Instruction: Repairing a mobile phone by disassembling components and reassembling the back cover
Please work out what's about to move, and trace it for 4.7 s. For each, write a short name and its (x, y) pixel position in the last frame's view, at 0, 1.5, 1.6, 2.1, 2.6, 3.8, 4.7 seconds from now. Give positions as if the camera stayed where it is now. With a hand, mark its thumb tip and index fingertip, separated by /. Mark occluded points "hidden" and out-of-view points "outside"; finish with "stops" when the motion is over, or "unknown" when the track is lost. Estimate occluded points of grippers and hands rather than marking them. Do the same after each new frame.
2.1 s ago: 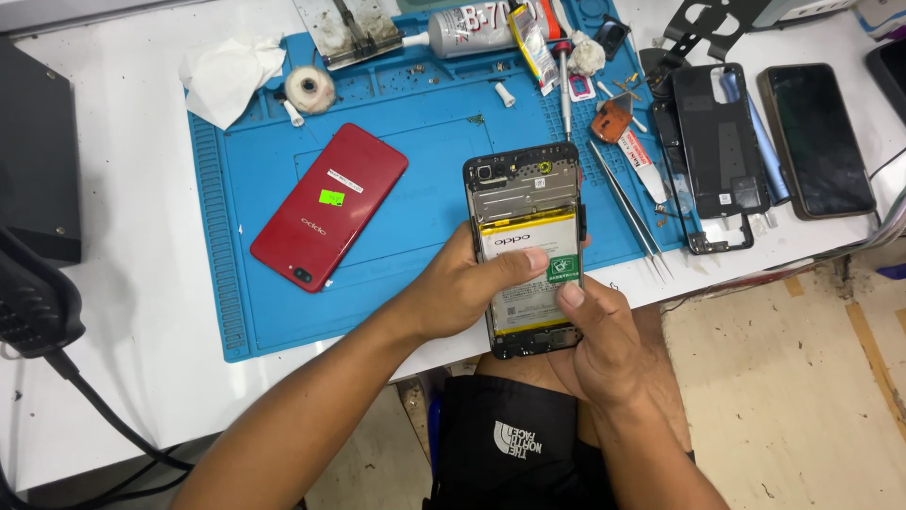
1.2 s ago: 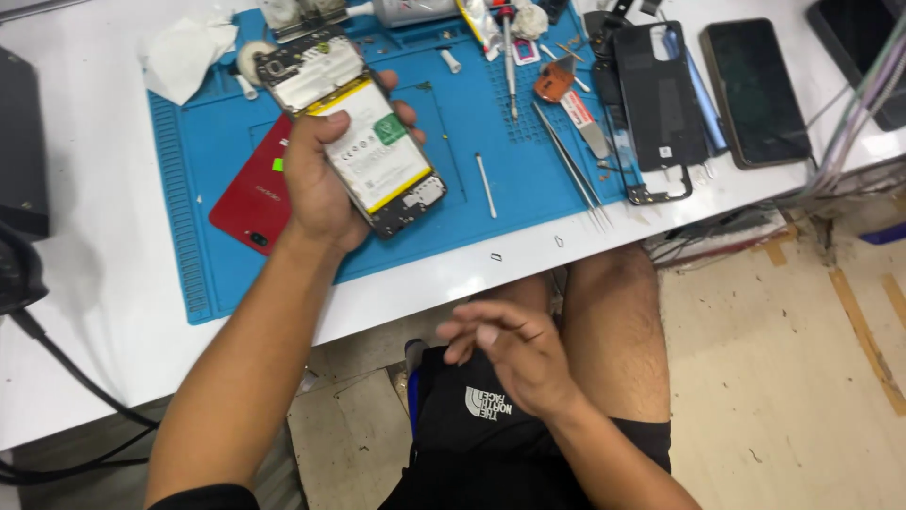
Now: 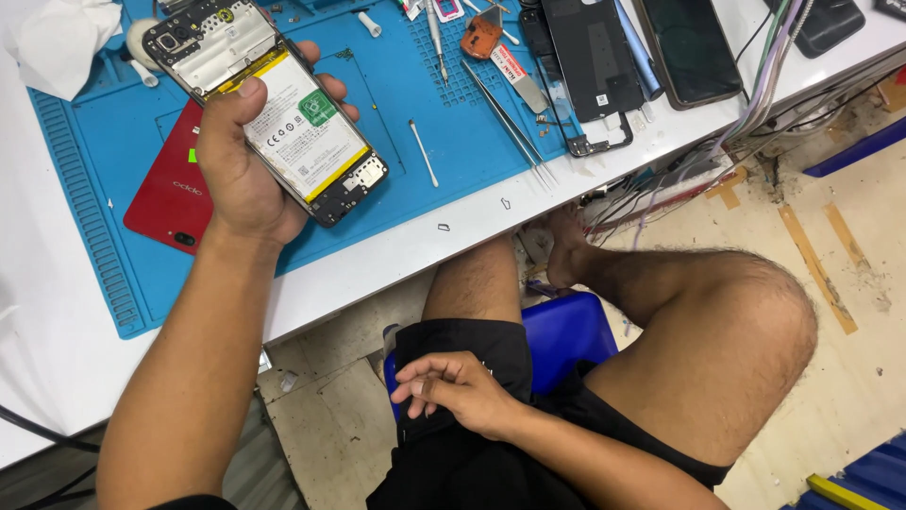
black phone body with exposed battery: (268, 111) (266, 117) (263, 119) (284, 130) (296, 134) (328, 167) (343, 196)
red Oppo back cover: (178, 184) (178, 184) (178, 184) (178, 184) (178, 184) (182, 153) (277, 113)
left hand: (256, 90)/(288, 41) (217, 85)/(280, 45) (211, 87)/(281, 48) (236, 94)/(332, 79) (225, 88)/(324, 67) (233, 185)/(148, 139) (292, 188)/(253, 77)
right hand: (412, 384)/(397, 380) (401, 373)/(387, 367) (400, 371)/(387, 364) (404, 368)/(397, 370) (402, 328)/(395, 330) (371, 230)/(343, 124) (355, 245)/(329, 162)

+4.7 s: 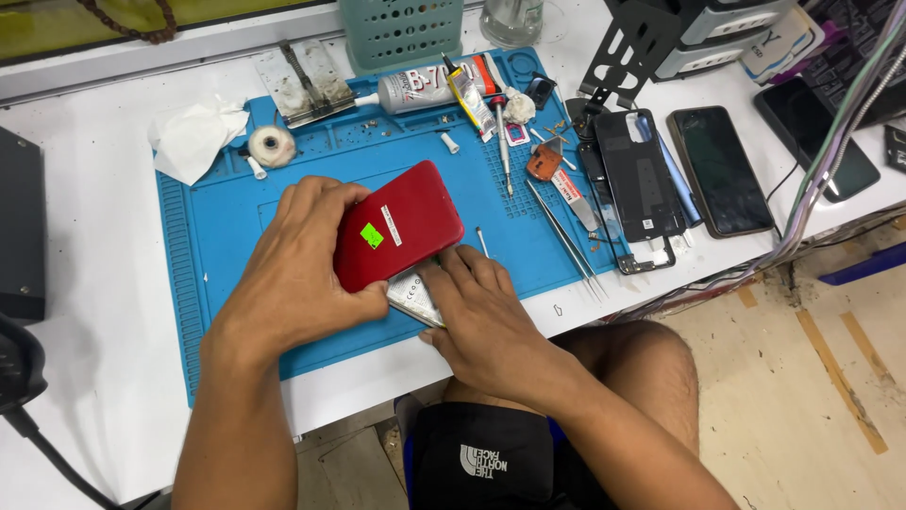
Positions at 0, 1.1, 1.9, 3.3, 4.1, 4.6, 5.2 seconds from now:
black phone body with exposed battery: (420, 293) hidden hidden (415, 226) (450, 261) stops
red Oppo back cover: (392, 231) (449, 290) (398, 281) (473, 216) (541, 201) (535, 200) (530, 202)
left hand: (387, 290)/(369, 195) (428, 336)/(453, 244) (220, 177)/(210, 156) (435, 269)/(393, 166) (472, 309)/(434, 171) stops
right hand: (424, 338)/(414, 264) (450, 336)/(451, 243) (428, 336)/(440, 239) (450, 281)/(484, 201) (487, 272)/(493, 232) (488, 265)/(493, 262) (486, 266)/(491, 260)

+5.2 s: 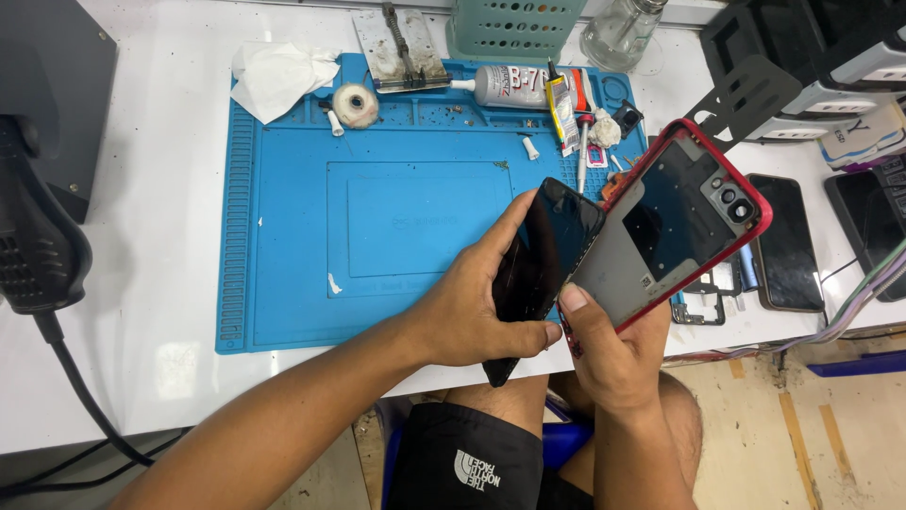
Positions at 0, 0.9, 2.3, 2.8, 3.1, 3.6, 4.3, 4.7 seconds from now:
black phone body with exposed battery: (541, 275) (539, 277) (517, 248) (522, 251) (521, 252) (527, 266) (468, 234) hidden
red Oppo back cover: (662, 235) (658, 237) (545, 256) (541, 256) (536, 260) (536, 269) (482, 223) (488, 229)
left hand: (555, 328)/(542, 180) (555, 327)/(540, 181) (539, 259)/(529, 178) (540, 270)/(521, 175) (541, 275)/(522, 177) (547, 300)/(542, 191) (479, 212)/(496, 158) (489, 231)/(507, 162)
right hand: (575, 286)/(583, 282) (561, 281)/(567, 289) (516, 305)/(553, 219) (516, 313)/(550, 213) (512, 322)/(545, 218) (511, 331)/(545, 226) (522, 321)/(497, 265) (508, 332)/(494, 276)

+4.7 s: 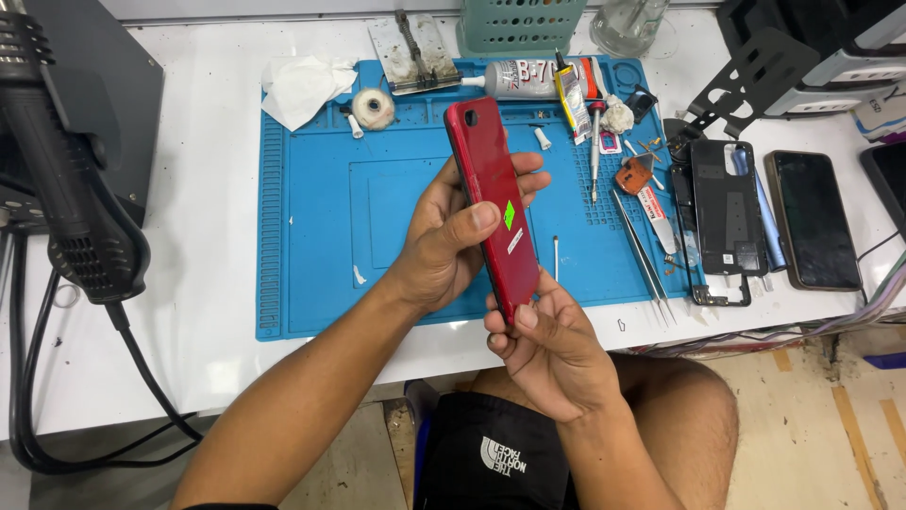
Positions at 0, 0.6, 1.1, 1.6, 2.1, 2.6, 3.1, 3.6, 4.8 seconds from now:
red Oppo back cover: (495, 213) (491, 207) (485, 216) (488, 225) (488, 229) (514, 264) (520, 269) (528, 264) (518, 266)
left hand: (492, 210)/(510, 148) (455, 180)/(518, 169) (437, 164)/(472, 157) (439, 166)/(487, 164) (457, 163)/(491, 184) (503, 191)/(532, 219) (512, 196)/(540, 223) (514, 202)/(543, 201) (548, 246)/(526, 221)
right hand: (519, 311)/(507, 260) (504, 303)/(537, 249) (534, 316)/(526, 271) (524, 334)/(515, 283) (507, 334)/(501, 295) (520, 302)/(550, 340) (527, 308)/(548, 343) (561, 270)/(584, 261) (551, 273)/(569, 285)

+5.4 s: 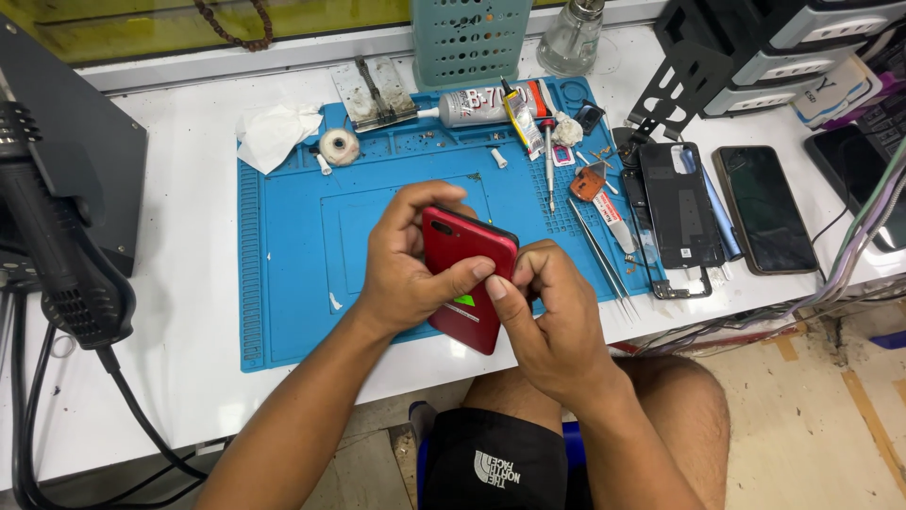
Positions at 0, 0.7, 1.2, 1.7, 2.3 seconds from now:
red Oppo back cover: (467, 279) (417, 281) (411, 312) (411, 317) hidden
left hand: (490, 264)/(458, 196) (405, 292)/(389, 271) (367, 292)/(369, 302) (354, 308)/(366, 313) (348, 330)/(364, 347)
right hand: (501, 277)/(516, 284) (431, 297)/(455, 293) (413, 321)/(434, 313) (409, 324)/(431, 316) (412, 340)/(433, 343)

